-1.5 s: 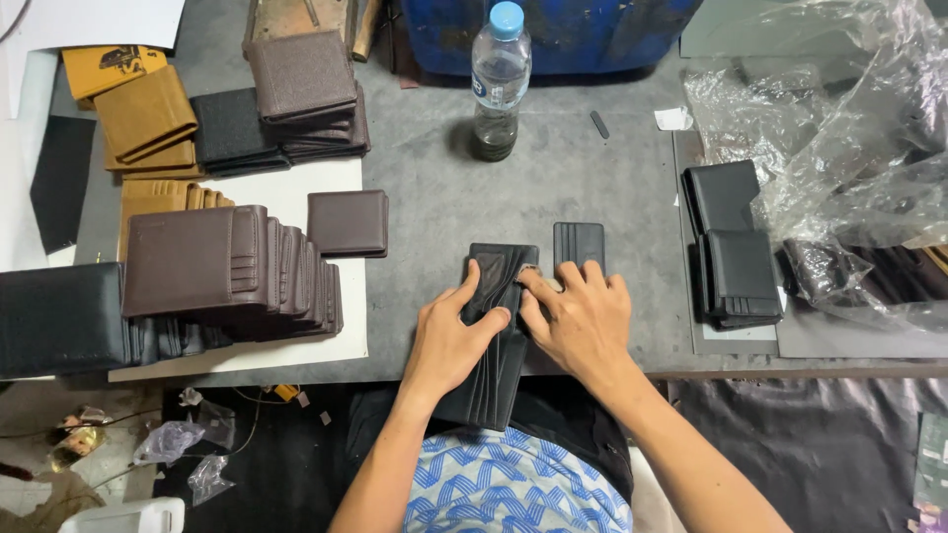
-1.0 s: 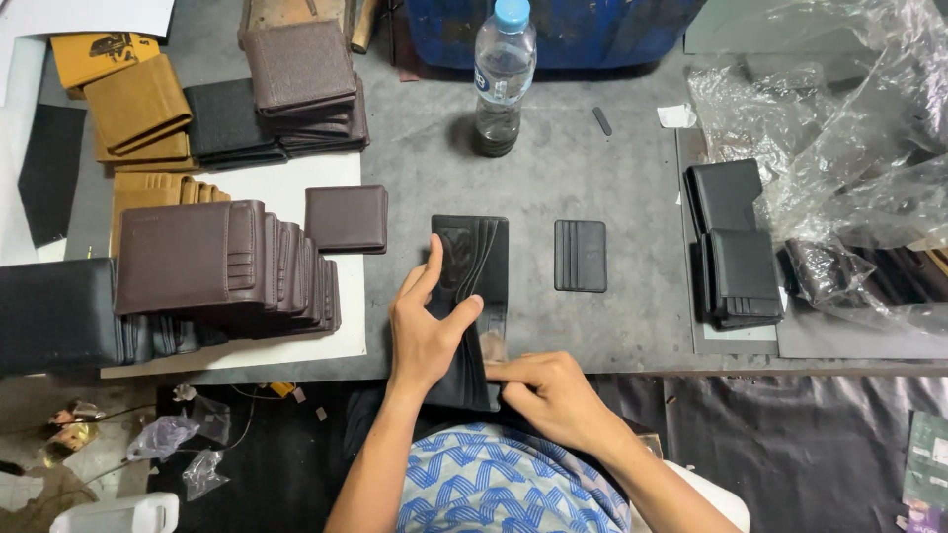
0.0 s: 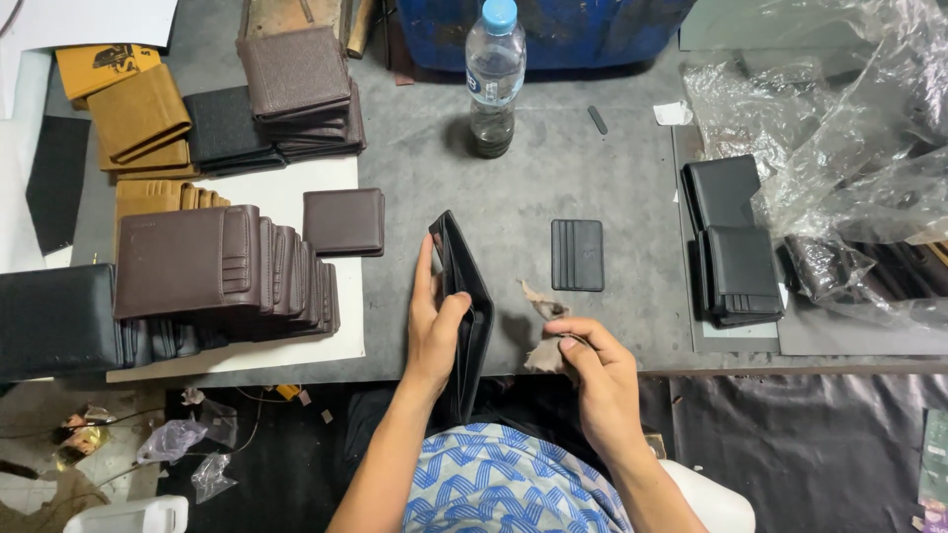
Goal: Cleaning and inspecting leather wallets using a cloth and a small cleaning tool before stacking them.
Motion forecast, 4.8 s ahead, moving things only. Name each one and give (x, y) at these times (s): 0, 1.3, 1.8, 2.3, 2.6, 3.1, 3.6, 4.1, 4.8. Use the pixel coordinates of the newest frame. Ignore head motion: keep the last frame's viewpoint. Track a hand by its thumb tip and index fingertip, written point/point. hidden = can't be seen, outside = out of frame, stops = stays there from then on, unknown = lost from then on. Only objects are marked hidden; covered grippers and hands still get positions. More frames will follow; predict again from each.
black leather bifold wallet: (465, 314) (491, 334) (473, 308) (490, 315) (477, 310) (466, 305) (494, 317) (479, 352) (465, 315)
small beige cleaning cloth: (545, 333) (523, 285) (497, 389) (508, 326) (491, 384) (540, 363) (543, 366) (543, 386) (474, 327)
left hand: (464, 295)/(428, 237) (494, 320)/(460, 247) (478, 289)/(429, 229) (497, 295)/(453, 237) (485, 295)/(438, 238) (481, 287)/(411, 232) (484, 295)/(473, 268) (414, 275)/(464, 247) (406, 304)/(437, 245)
right hand: (566, 342)/(547, 330) (520, 288)/(519, 281) (488, 395)/(489, 403) (516, 323)/(507, 315) (487, 378)/(499, 394) (549, 336)/(542, 330) (519, 320)/(499, 309) (510, 344)/(490, 337) (474, 354)/(467, 342)

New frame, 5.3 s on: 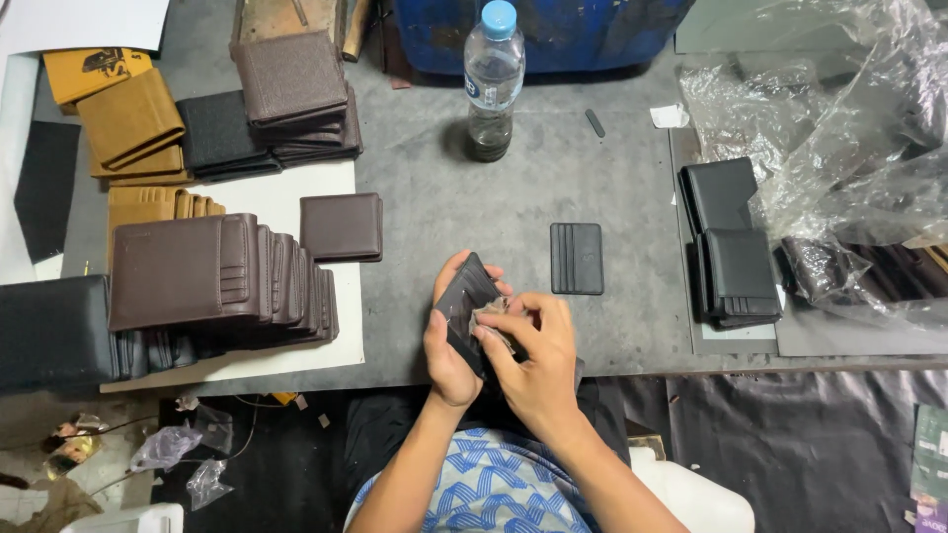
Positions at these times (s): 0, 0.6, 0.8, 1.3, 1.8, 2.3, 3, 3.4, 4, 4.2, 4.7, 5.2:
black leather bifold wallet: (468, 318) (470, 314) (475, 303) (478, 303) (480, 337) (463, 317) (462, 322) (496, 317) (507, 303) (470, 317) (472, 322) (482, 270)
black card holder insert: (576, 259) (576, 259) (576, 259) (576, 259) (576, 259) (576, 259) (576, 259) (576, 259) (576, 259) (576, 259) (576, 259) (558, 282)
small beige cleaning cloth: (490, 318) (472, 326) (470, 308) (471, 313) (488, 296) (469, 313) (578, 369) (545, 391) hidden hidden hidden hidden
left hand: (431, 318)/(471, 256) (409, 301)/(482, 250) (424, 299)/(487, 250) (423, 292)/(486, 248) (413, 298)/(483, 249) (402, 313)/(452, 254) (342, 305)/(393, 240) (389, 323)/(467, 270) (471, 299)/(472, 264) (427, 282)/(471, 256) (438, 289)/(472, 262) (510, 294)/(492, 242)
right hand: (484, 329)/(484, 319) (470, 332)/(464, 326) (472, 314)/(464, 310) (469, 322)/(463, 319) (487, 305)/(485, 302) (467, 326)/(464, 322) (580, 322)/(570, 331) (539, 330)/(551, 354) (524, 339)/(526, 324) (497, 365)/(488, 324) (576, 287)/(616, 271) (579, 307)/(580, 311)

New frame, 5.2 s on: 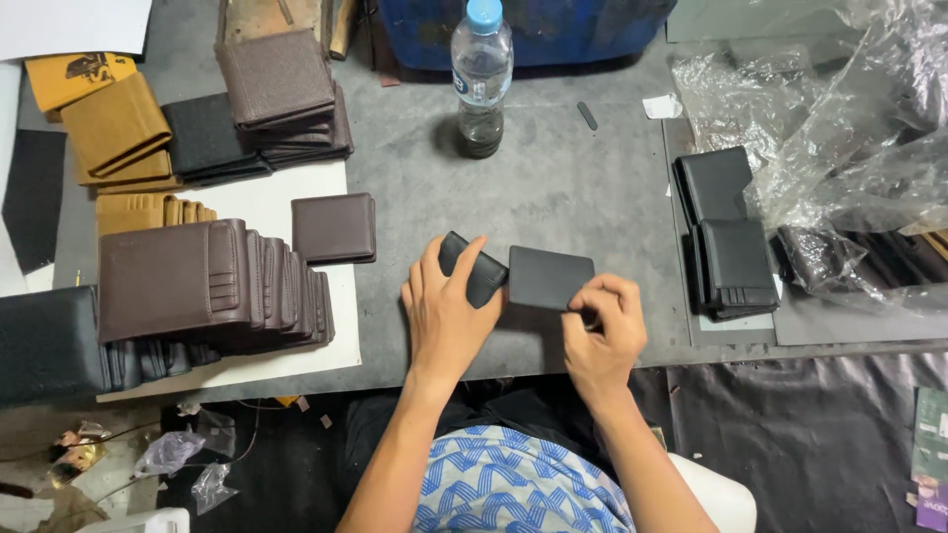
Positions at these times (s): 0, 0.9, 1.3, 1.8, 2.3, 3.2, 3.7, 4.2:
black leather bifold wallet: (472, 269) (462, 275) (462, 275) (462, 275) (462, 275) (469, 289) (470, 309) (484, 318)
black card holder insert: (550, 278) (465, 331) (460, 338) (508, 329) (536, 301) (555, 301) (554, 304) (546, 310)
small beige cleaning cloth: hidden (552, 325) (500, 265) (574, 268) (596, 280) stops
left hand: (503, 292)/(483, 240) (440, 306)/(464, 267) (416, 313)/(463, 261) (468, 317)/(488, 288) (440, 293)/(437, 271) (490, 320)/(432, 242) (477, 349)/(475, 270) (486, 358)/(491, 277)
right hand: (572, 303)/(573, 307) (541, 347)/(541, 311) (465, 367)/(484, 284) (573, 284)/(593, 250) (568, 312)/(562, 305) (570, 323)/(565, 308) (580, 307)/(570, 306) (567, 313)/(587, 275)

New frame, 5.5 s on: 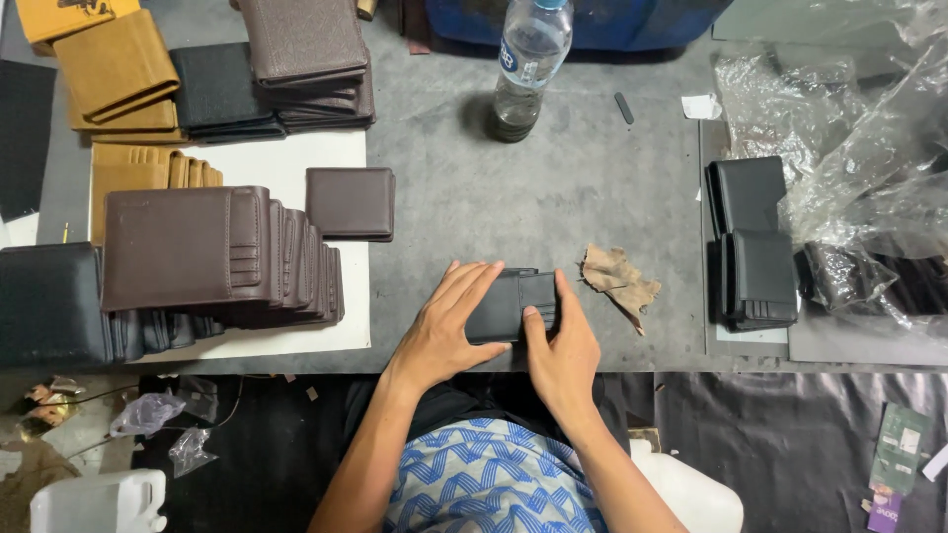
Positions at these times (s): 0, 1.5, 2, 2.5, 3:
black leather bifold wallet: (504, 305) (495, 303) (541, 304) (464, 312) (511, 310)
black card holder insert: (541, 301) (532, 295) (582, 309) (553, 291) (524, 273)
left hand: (510, 346)/(502, 265) (494, 345)/(481, 272) (517, 352)/(497, 276) (426, 302)/(453, 262) (468, 317)/(466, 282)
right hand: (532, 313)/(558, 273) (551, 326)/(544, 293) (551, 323)/(567, 288) (533, 330)/(552, 271) (531, 325)/(509, 317)

